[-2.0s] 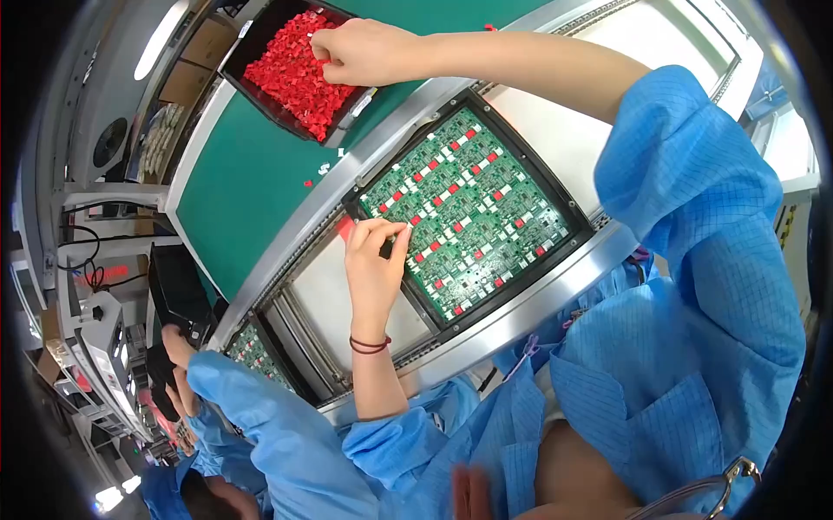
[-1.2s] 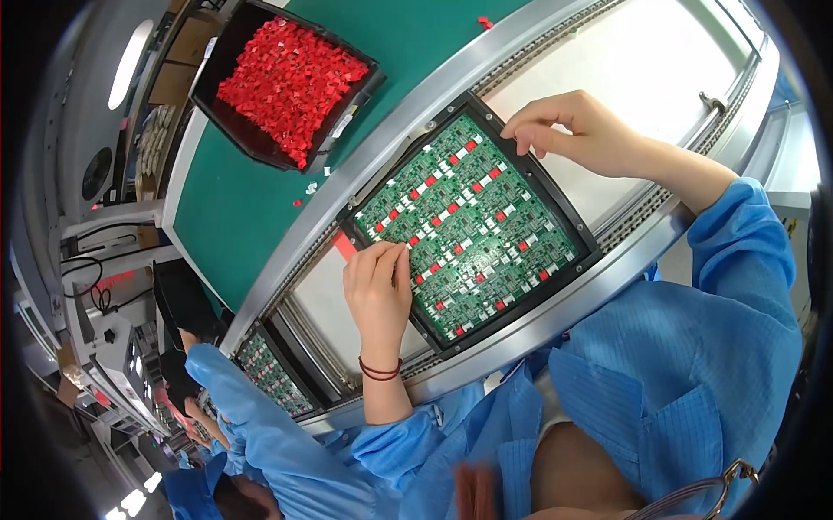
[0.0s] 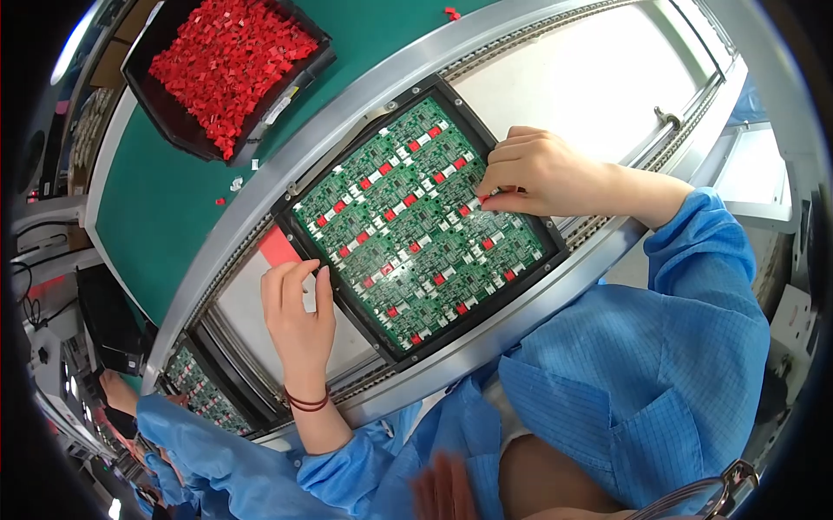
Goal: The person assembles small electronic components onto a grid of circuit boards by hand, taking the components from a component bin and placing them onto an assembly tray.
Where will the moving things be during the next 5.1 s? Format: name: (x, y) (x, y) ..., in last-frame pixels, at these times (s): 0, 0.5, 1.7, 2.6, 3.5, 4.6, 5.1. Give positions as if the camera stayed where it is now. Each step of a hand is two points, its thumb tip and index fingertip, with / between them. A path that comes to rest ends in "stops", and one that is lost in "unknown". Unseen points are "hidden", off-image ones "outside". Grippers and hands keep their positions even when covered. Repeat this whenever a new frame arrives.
black tray of green circuit boards: (416, 224) (418, 225) (417, 200) (382, 233) (386, 229) (354, 261) (347, 283)
left hand: (320, 274)/(310, 264) (331, 285)/(326, 277) (321, 239)/(286, 206) (291, 248)/(287, 261) (302, 260)/(296, 268) (263, 291)/(253, 301) (231, 257)/(268, 227)
right hand: (487, 211)/(486, 194) (496, 207)/(494, 194) (470, 146)/(498, 134) (278, 73)/(251, 78) (270, 73)/(252, 73) (244, 64)/(231, 62) (260, 288)/(240, 296)

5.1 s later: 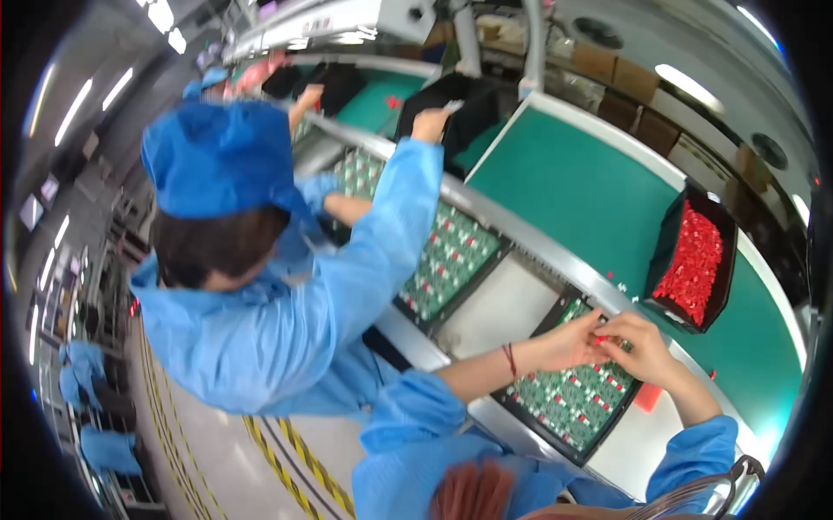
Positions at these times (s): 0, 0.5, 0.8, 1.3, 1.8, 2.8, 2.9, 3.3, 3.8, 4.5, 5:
black tray of green circuit boards: (575, 387) (575, 387) (575, 387) (575, 387) (575, 387) (575, 387) (575, 387) (575, 387) (575, 387) (573, 387) (592, 401)
small red connector: (603, 341) (591, 352) (643, 354) (610, 405) (594, 403) hidden hidden hidden hidden hidden hidden
small red connector: hidden hidden (578, 331) (566, 328) (554, 325) (569, 315) (569, 316) (524, 341) (540, 388) hidden hidden
left hand: (598, 309)/(616, 331) (600, 326)/(614, 336) (586, 314)/(594, 315) (563, 288)/(567, 287) (570, 305)/(577, 306) (565, 316)/(572, 310) (564, 315)/(570, 311) (537, 346)/(542, 340) (533, 390)/(539, 385) (540, 397)/(543, 392) (567, 382)/(572, 375)
right hand: (609, 345)/(604, 333) (602, 358)/(598, 350) (639, 363)/(641, 350) (616, 414)/(615, 405) (596, 413)/(598, 403) (638, 340)/(641, 327) (657, 306)/(658, 296) (656, 281)/(655, 275) (659, 274)/(661, 269) (661, 275)/(661, 263) (666, 320)/(665, 311)

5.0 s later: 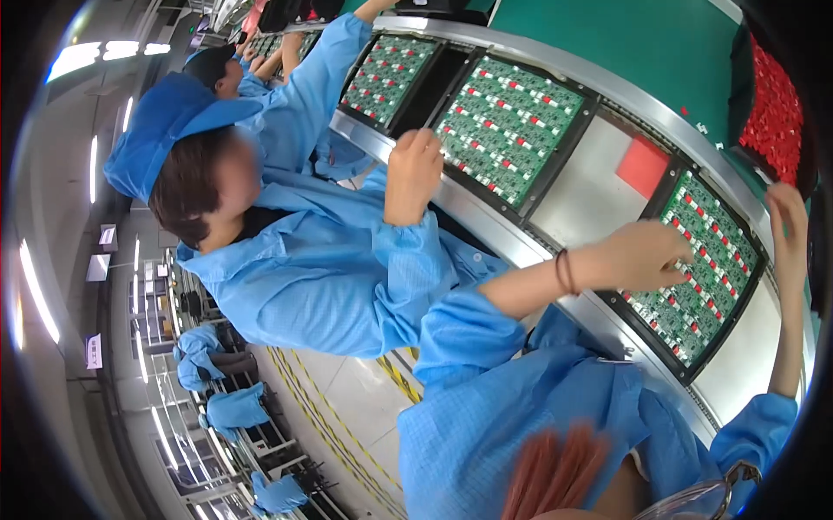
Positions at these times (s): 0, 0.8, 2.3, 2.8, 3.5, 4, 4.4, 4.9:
small red connector: hidden (717, 365) (734, 339) (730, 343) (725, 350) (706, 351) (702, 344) hidden
left hand: (671, 274)/(676, 263) (692, 191)/(703, 193) (678, 321)/(687, 310) (676, 321)/(677, 316) (671, 324)/(673, 326) (669, 329)/(672, 327) (677, 325)/(677, 321) (681, 336)/(680, 333)
right hand: (774, 207)/(773, 194) (712, 371)/(722, 350) (731, 346)/(733, 335) (724, 354)/(726, 342) (721, 359)/(724, 348) (701, 363)/(713, 344) (700, 375)/(707, 348) (712, 367)/(717, 360)

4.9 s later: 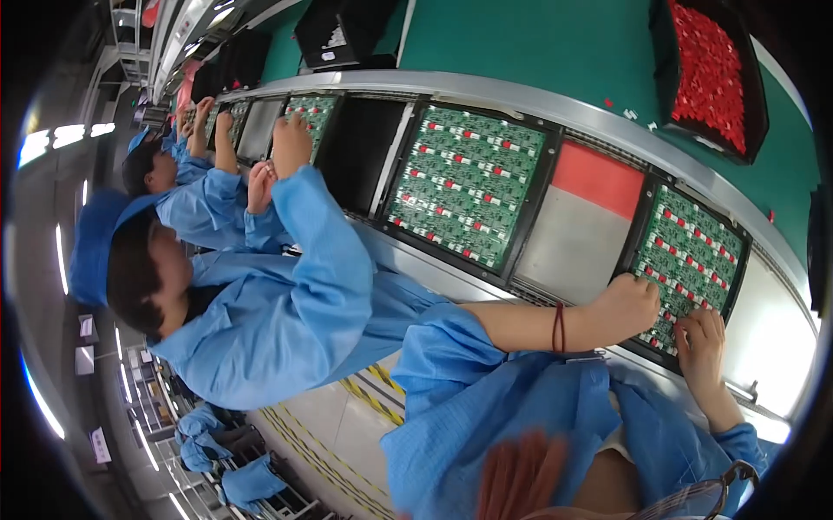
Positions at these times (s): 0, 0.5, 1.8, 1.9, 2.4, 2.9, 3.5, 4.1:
black tray of green circuit boards: (682, 273) (682, 273) (682, 273) (691, 276) (634, 237) (628, 249) stops
left hand: (635, 312)/(634, 309) (636, 260)/(648, 249) (648, 286)/(642, 284) (653, 311)/(641, 310) (660, 289)/(656, 289) (665, 350)/(655, 347) (640, 369)/(633, 360) (638, 333)/(639, 325)
right hand: (682, 331)/(685, 324) (674, 330)/(678, 321) (739, 305)/(741, 314) (735, 306)/(734, 331) (696, 279)/(701, 290) (675, 331)/(679, 315) (638, 368)/(642, 353) (645, 356)/(648, 343)

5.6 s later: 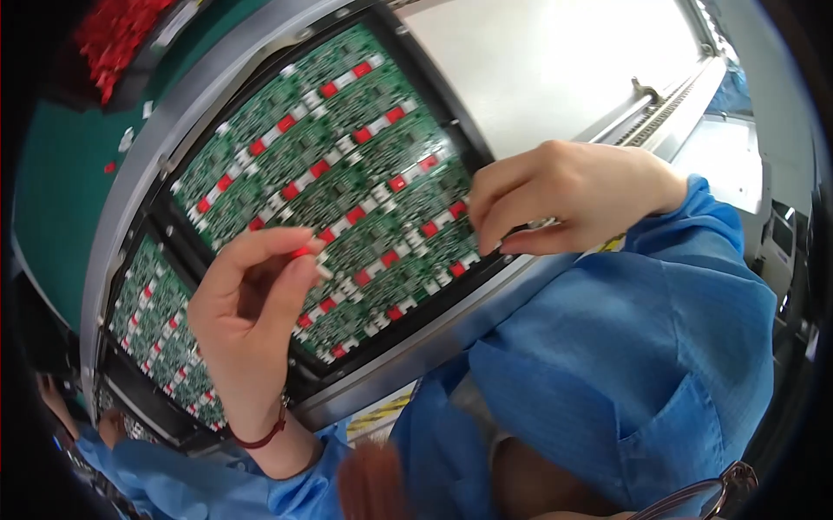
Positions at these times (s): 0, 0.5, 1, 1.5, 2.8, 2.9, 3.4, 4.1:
small red connector: (302, 252) (300, 266) (298, 280) (297, 295) (297, 307) (304, 317) (309, 309) (316, 299)
small red connector: (502, 247) (491, 247) (490, 248) (490, 251) (483, 246) (486, 248) (491, 250) (502, 237)
left hand: (303, 267)/(297, 235) (320, 287)/(299, 267) (311, 291)/(293, 276) (310, 301)/(292, 279) (309, 317)/(293, 297) (317, 321)/(293, 306) (294, 310)/(285, 310) (325, 319)/(312, 296)
right hand: (511, 247)/(499, 252) (497, 258)/(464, 244) (493, 257)/(459, 247) (497, 255)/(467, 249) (499, 264)/(460, 248) (503, 258)/(465, 240) (498, 260)/(472, 246) (515, 240)/(496, 233)

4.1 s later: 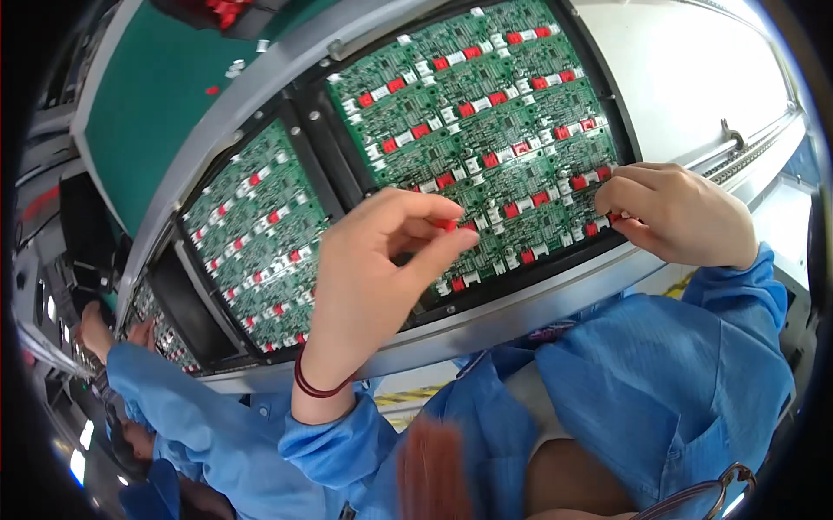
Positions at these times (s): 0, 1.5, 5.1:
left hand: (449, 247)/(446, 221) (513, 249)/(508, 253) (140, 275)/(125, 299)
right hand: (623, 223)/(612, 210) outside outside

